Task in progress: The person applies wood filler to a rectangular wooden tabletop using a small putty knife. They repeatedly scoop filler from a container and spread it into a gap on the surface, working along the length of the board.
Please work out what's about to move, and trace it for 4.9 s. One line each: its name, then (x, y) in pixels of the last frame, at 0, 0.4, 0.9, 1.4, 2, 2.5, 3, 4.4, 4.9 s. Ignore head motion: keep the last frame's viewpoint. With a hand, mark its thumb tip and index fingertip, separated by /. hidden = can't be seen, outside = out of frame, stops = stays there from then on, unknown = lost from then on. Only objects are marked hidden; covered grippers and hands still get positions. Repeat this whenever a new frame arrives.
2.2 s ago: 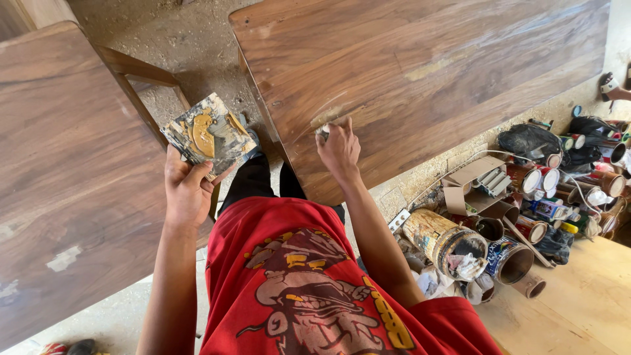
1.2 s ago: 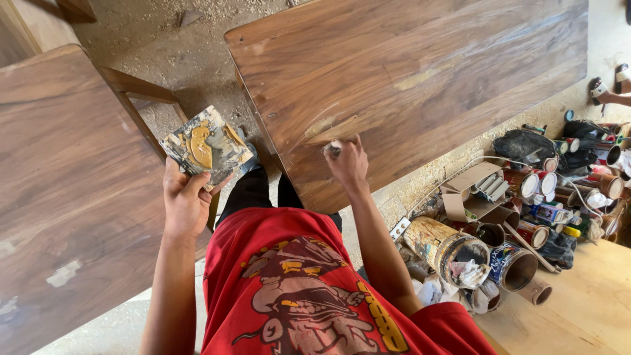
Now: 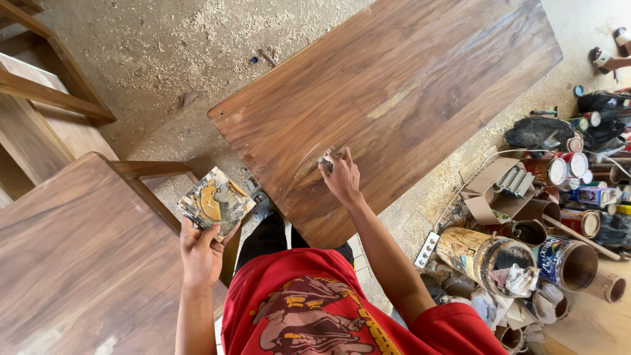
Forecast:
square palette with wood filler: (216, 204) (215, 204) (210, 203) (206, 204) (208, 205) (202, 203) (196, 207) (173, 218) (184, 202)
small putty knife: (326, 160) (325, 161) (328, 165) (327, 162) (322, 161) (334, 168) (301, 159) (230, 114) (241, 115)
left hand: (217, 225)/(204, 202) (215, 224)/(204, 201) (213, 225)/(199, 199) (209, 225)/(194, 198) (210, 227)/(195, 201) (205, 225)/(191, 201) (201, 229)/(186, 206) (177, 235)/(155, 214) (186, 220)/(168, 198)
right hand: (321, 165)/(327, 156) (320, 165)/(328, 159) (319, 167)/(326, 159) (319, 165)/(324, 160) (316, 166)/(322, 160) (326, 169)/(333, 163) (289, 157)/(296, 144) (227, 126)/(227, 115) (236, 122)/(236, 112)

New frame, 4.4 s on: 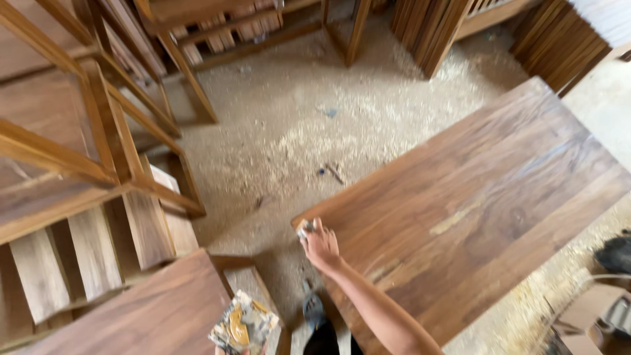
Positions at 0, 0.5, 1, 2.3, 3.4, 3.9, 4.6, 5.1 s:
square palette with wood filler: (245, 324) (257, 308) (255, 320) (259, 314) (275, 303) stops
small putty knife: (306, 229) (315, 231) (302, 229) (318, 233) (358, 225) (359, 226) (363, 233) (364, 231)
left hand: (246, 344)/(231, 318) (256, 329)/(243, 303) (256, 342)/(245, 317) (261, 335)/(250, 311) (274, 325)/(265, 301) stops
right hand: (302, 240)/(303, 229) (310, 237)/(312, 228) (301, 235)/(302, 229) (315, 235)/(318, 230) (352, 228)/(358, 219) (355, 230)/(358, 224) (358, 235)/(362, 229) (359, 235)/(364, 230)

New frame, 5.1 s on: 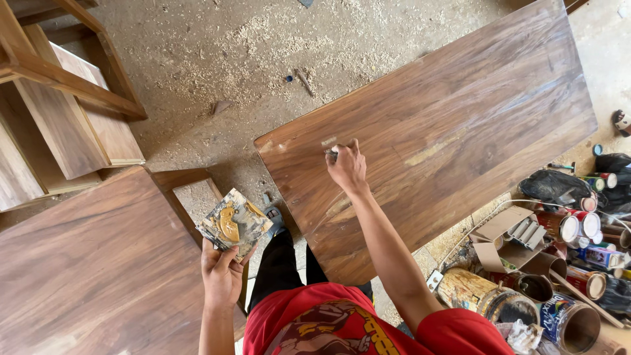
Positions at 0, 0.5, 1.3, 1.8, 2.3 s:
small putty knife: (333, 151) (327, 149) (321, 149) (317, 146) (320, 153)
right hand: (327, 154)/(333, 149) (319, 154)/(325, 148) (313, 153)/(318, 146) (311, 151)/(317, 144) (310, 158)/(316, 151)

